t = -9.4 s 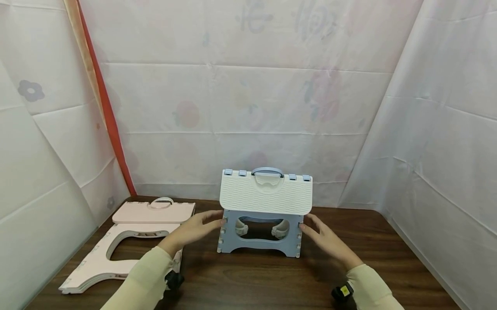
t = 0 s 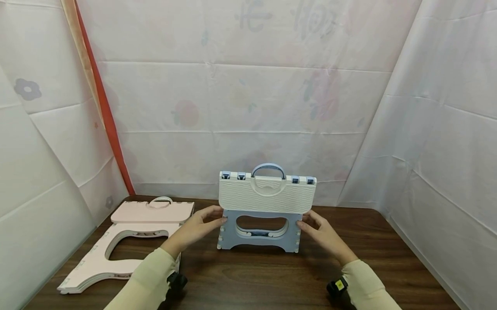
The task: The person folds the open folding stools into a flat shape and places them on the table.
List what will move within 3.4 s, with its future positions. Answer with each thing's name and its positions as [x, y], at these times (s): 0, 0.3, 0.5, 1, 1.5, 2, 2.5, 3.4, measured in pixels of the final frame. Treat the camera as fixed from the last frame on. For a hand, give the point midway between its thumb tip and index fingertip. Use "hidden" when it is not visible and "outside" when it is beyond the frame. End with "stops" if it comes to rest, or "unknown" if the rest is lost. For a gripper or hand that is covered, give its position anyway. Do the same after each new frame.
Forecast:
right hand: [291, 219] [291, 218] [292, 219] [292, 220] [292, 222] [292, 223] [294, 226] [295, 230]

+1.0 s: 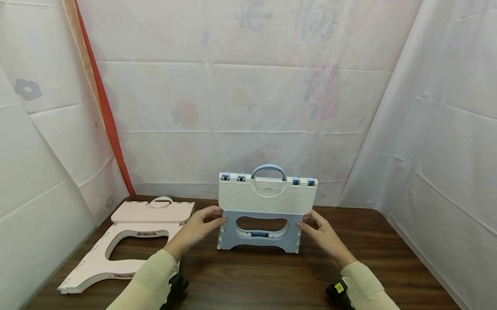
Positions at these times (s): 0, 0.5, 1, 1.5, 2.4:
right hand: [293, 221] [292, 223] [292, 224] [294, 227] [295, 231]

